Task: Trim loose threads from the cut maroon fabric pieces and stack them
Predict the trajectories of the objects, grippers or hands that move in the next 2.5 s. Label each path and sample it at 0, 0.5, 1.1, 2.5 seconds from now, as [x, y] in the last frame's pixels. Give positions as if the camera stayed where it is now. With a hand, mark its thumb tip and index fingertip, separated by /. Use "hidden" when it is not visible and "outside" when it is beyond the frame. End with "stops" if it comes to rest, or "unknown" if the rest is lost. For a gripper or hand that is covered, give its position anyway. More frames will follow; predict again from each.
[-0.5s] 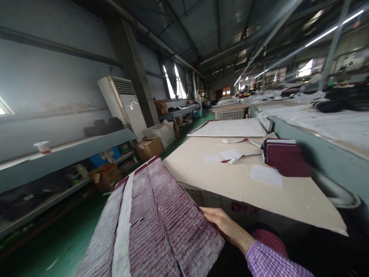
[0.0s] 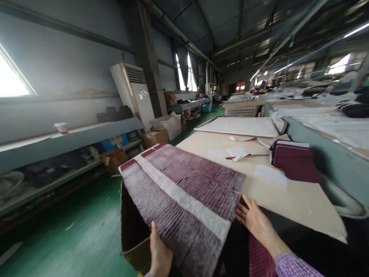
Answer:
white padded board with rows of maroon fabric: [179, 196] [180, 178] [180, 179] [178, 173]
left hand: [158, 220]/[167, 215] [198, 207]/[205, 201] [114, 204]/[124, 199] [130, 199]/[130, 197]
right hand: [251, 196]/[240, 193] [235, 239]/[228, 227] [232, 207]/[226, 209] [206, 212]/[201, 211]

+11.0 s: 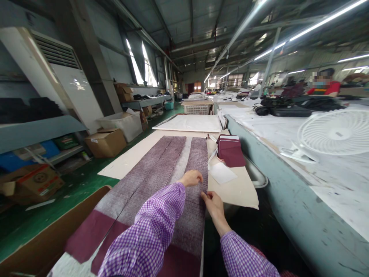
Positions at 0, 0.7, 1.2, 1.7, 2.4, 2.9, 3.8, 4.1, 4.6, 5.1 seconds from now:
stack of maroon pieces with gray interfacing: hidden [190, 206] [190, 206] [190, 206] [190, 206] [185, 206] [180, 220] [180, 219] [174, 228] [184, 208]
left hand: [199, 179]/[202, 182] [196, 172]/[200, 174] [204, 169]/[202, 178] [204, 162]/[204, 173] [188, 157]/[188, 166] [177, 160]/[186, 168] [201, 174]/[192, 183] [198, 172]/[193, 181] [194, 178]/[187, 186] [170, 178]/[184, 196]
right hand: [203, 193]/[205, 196] [198, 199]/[200, 201] [199, 201]/[203, 180] [197, 197]/[206, 180] [202, 192]/[204, 181] [195, 196]/[193, 190] [194, 218]/[183, 213] [194, 217]/[185, 212] [186, 226]/[178, 224] [198, 204]/[197, 200]

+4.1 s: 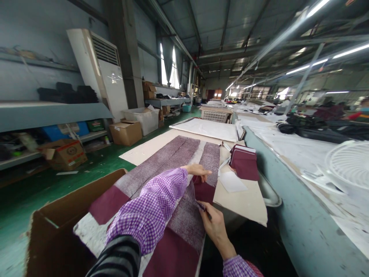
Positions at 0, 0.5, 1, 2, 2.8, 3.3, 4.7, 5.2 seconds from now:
stack of maroon pieces with gray interfacing: [191, 208] [187, 213] [197, 199] [203, 204] [191, 189] [184, 168] hidden outside
stack of maroon pieces with gray interfacing: [179, 246] [179, 246] [179, 246] [177, 260] [179, 254] [179, 251] hidden hidden
left hand: [212, 172]/[205, 180] [206, 177]/[199, 183] [187, 171]/[196, 191] [196, 197]/[199, 194] [181, 184]/[183, 182] [171, 161]/[171, 159] outside unknown
right hand: [203, 210]/[196, 204] [196, 214]/[189, 211] [209, 200]/[208, 197] [200, 232]/[203, 216] [193, 247]/[196, 230] [188, 255]/[197, 233] unknown

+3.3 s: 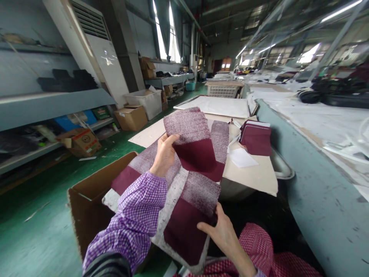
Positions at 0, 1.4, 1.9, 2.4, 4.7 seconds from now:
stack of maroon pieces with gray interfacing: [193, 142] hidden outside outside outside

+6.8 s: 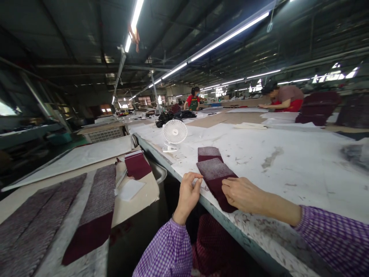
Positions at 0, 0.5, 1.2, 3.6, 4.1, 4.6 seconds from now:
single plain maroon fabric piece: hidden [243, 196] [285, 249] outside outside outside
left hand: [200, 179]/[204, 179] [222, 188]/[225, 189] [246, 194]/[246, 190] outside outside outside/[87, 272]
right hand: [230, 193]/[229, 197] [235, 184]/[237, 186] [269, 220]/[272, 225] unknown

